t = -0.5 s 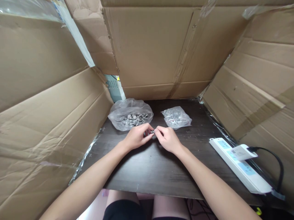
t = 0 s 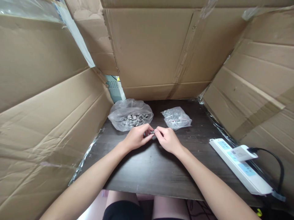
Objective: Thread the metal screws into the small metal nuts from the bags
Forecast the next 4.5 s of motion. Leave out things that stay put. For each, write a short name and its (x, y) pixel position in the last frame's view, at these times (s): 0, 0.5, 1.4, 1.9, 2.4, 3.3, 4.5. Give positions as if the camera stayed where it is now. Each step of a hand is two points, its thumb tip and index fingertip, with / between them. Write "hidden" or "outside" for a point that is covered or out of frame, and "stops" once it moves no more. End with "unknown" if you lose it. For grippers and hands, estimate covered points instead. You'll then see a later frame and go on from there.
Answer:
right hand: (155, 129)/(160, 137) (155, 129)/(160, 137) (156, 129)/(158, 137) (155, 130)/(159, 137) (155, 129)/(159, 137) (154, 132)/(152, 134) (155, 130)/(154, 132)

